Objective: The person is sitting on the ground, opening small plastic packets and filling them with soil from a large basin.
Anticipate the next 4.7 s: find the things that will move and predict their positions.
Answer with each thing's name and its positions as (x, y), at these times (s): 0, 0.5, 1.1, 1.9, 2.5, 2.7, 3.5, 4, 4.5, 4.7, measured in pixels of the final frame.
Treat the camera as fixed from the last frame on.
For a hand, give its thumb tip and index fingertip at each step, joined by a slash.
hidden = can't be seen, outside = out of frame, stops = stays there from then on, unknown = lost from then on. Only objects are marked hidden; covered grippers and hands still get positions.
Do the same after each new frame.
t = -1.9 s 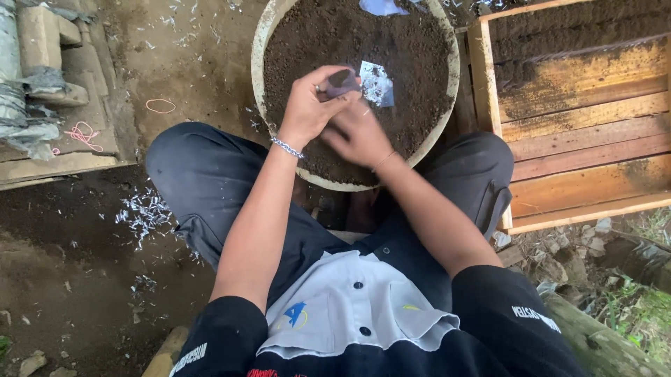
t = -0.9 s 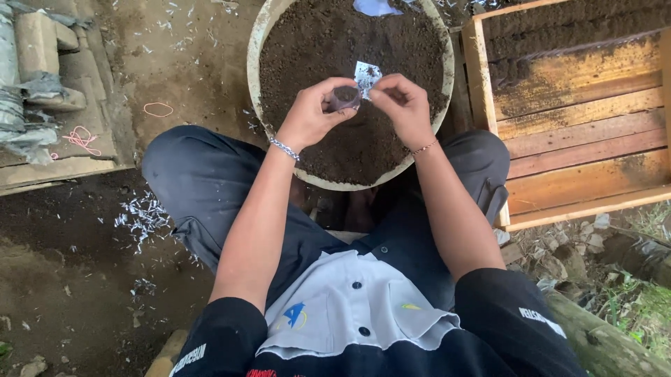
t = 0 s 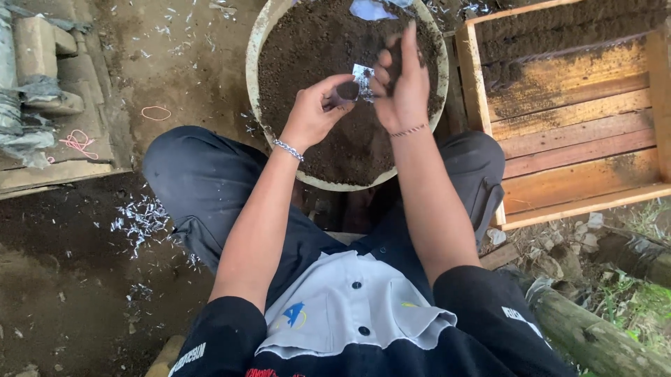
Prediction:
small plastic soil packet: (344, 93) (348, 98) (348, 100) (348, 93) (366, 107) (382, 105) (528, 73) (523, 77) (521, 73) (520, 70)
left hand: (354, 105)/(354, 77) (362, 109)/(358, 86) (362, 113)/(360, 86) (358, 106)/(358, 83) (377, 123)/(381, 94) (381, 122)/(379, 70) (350, 85)/(343, 66) (349, 88)/(342, 67) (345, 91)/(339, 72) (340, 96)/(335, 75)
right hand: (412, 28)/(390, 43) (409, 18)/(387, 39) (396, 24)/(375, 56) (413, 43)/(397, 52) (354, 123)/(360, 93) (371, 119)/(374, 93) (521, 79)/(531, 67) (518, 87)/(526, 71) (481, 52)/(482, 56) (377, 82)/(380, 62)

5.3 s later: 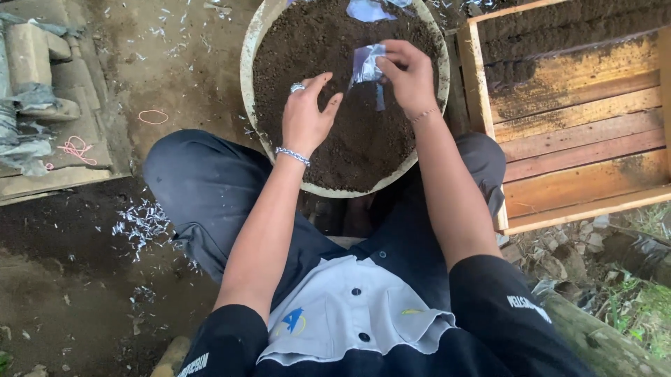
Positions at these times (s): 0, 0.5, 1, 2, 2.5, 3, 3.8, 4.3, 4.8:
small plastic soil packet: (368, 63) (359, 93) (354, 90) (360, 95) (359, 94) (362, 104) (320, 84) (317, 79) (310, 87)
left hand: (338, 94)/(331, 74) (351, 92)/(353, 91) (346, 90)/(350, 95) (353, 109)/(361, 88) (342, 98)/(353, 87) (349, 104)/(362, 101) (316, 92)/(315, 73) (315, 87)/(315, 69) (303, 96)/(307, 78)
right hand: (378, 58)/(378, 47) (370, 84)/(373, 89) (370, 86)/(363, 69) (362, 90)/(367, 88) (361, 105)/(367, 65) (368, 95)/(373, 68) (344, 115)/(348, 113) (309, 155)/(324, 117) (338, 141)/(327, 126)

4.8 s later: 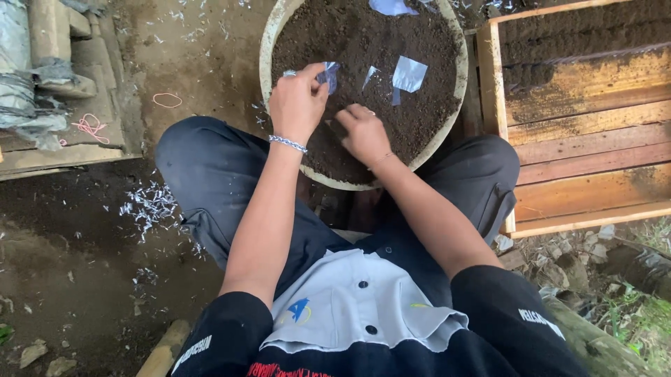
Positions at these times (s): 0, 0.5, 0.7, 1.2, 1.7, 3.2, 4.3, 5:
small plastic soil packet: (328, 76) (346, 96) (345, 95) (329, 82) (331, 86) (349, 89) (342, 87) (356, 86)
left hand: (321, 85)/(326, 67) (336, 105)/(338, 97) (332, 106)/(340, 95) (334, 89)/(335, 78) (331, 92)/(329, 76) (343, 96)/(344, 80) (342, 97)/(339, 71) (368, 108)/(369, 79)
right hand: (351, 134)/(341, 118) (389, 45)/(369, 67) (378, 50)/(361, 66) (322, 139)/(326, 110) (329, 138)/(339, 128) (334, 136)/(345, 115) (341, 111)/(354, 76) (356, 98)/(355, 74)

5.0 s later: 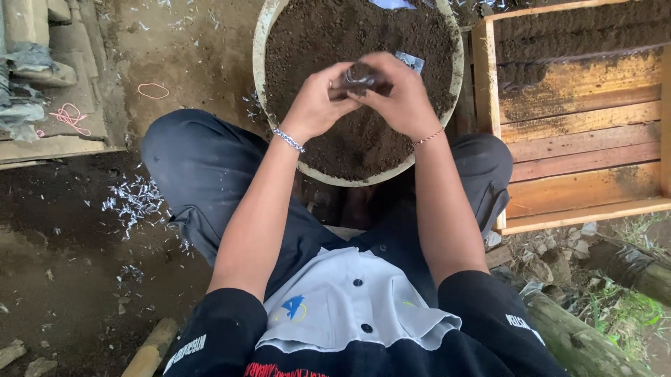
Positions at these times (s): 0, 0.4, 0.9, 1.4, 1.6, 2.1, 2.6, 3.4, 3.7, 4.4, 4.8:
small plastic soil packet: (354, 81) (362, 83) (350, 89) (358, 94) (356, 85) (347, 81) (359, 89) (358, 92) (361, 91) (466, 95) (570, 89)
left hand: (367, 103)/(367, 74) (372, 102)/(374, 76) (365, 101)/(368, 78) (374, 111)/(376, 85) (367, 102)/(368, 75) (356, 93)/(358, 65) (365, 101)/(367, 77) (370, 104)/(371, 80) (375, 106)/(372, 76) (367, 92)/(364, 74) (371, 94)/(364, 76)
right hand: (354, 92)/(354, 68) (363, 88)/(366, 87) (362, 66)/(360, 69) (385, 80)/(382, 92) (405, 69)/(396, 60) (343, 136)/(360, 136) (427, 18)/(408, 49) (413, 21)/(390, 40) (404, 65)/(396, 70) (436, 91)/(444, 96) (554, 87)/(559, 95)

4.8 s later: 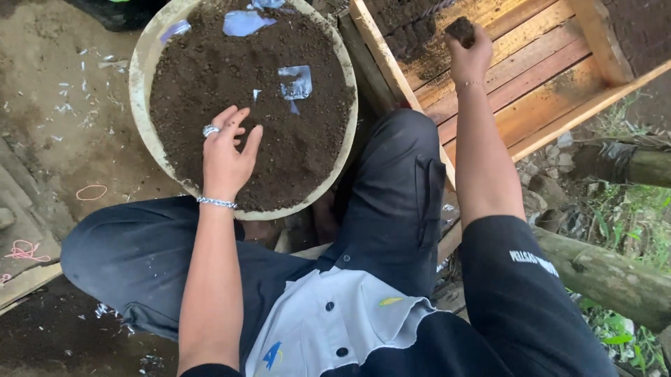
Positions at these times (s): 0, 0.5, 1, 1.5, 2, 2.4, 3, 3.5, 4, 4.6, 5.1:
small plastic soil packet: (460, 32) (447, 26) (433, 23) stops
small clear plastic packet: (295, 83) (295, 83) (295, 83) (293, 74) (250, 117) (239, 125) (256, 131) (255, 126) (254, 127) (251, 125) (251, 135)
left hand: (258, 129)/(250, 112) (260, 129)/(250, 112) (253, 132)/(245, 113) (243, 137)/(235, 119) (257, 130)/(259, 122) (227, 134)/(252, 132) (246, 138)/(250, 137) (255, 140)/(262, 139) (253, 138)/(258, 137) (254, 139)/(259, 136) (240, 133)/(244, 131)
right hand: (449, 34)/(457, 40) (439, 36)/(452, 13) (451, 18)/(452, 12) (298, 82)/(304, 67) (270, 125)/(257, 119) (243, 133)/(242, 118) (252, 130)/(256, 134) (256, 131)/(258, 131) (248, 135)/(252, 129) (254, 132)/(255, 128) (264, 135)/(261, 132)

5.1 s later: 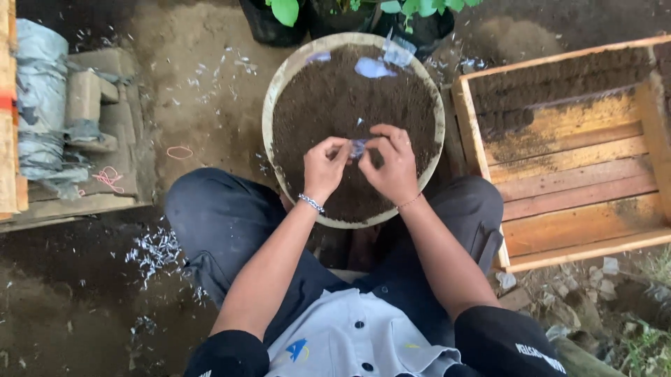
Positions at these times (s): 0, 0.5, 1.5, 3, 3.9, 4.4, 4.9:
small clear plastic packet: (358, 149) (359, 145) (360, 139) (327, 135) (329, 146) (334, 148) (334, 140)
left hand: (349, 144)/(353, 144) (353, 147)/(354, 138) (352, 146)/(355, 133) (328, 146)/(329, 131) (328, 160)/(329, 142) (335, 154)/(336, 140) (334, 148)/(336, 136)
right hand: (369, 152)/(369, 148) (370, 143)/(380, 124) (370, 142)/(383, 130) (355, 131)/(366, 138) (367, 120)/(349, 130) (332, 181)/(341, 154) (325, 185)/(339, 160)

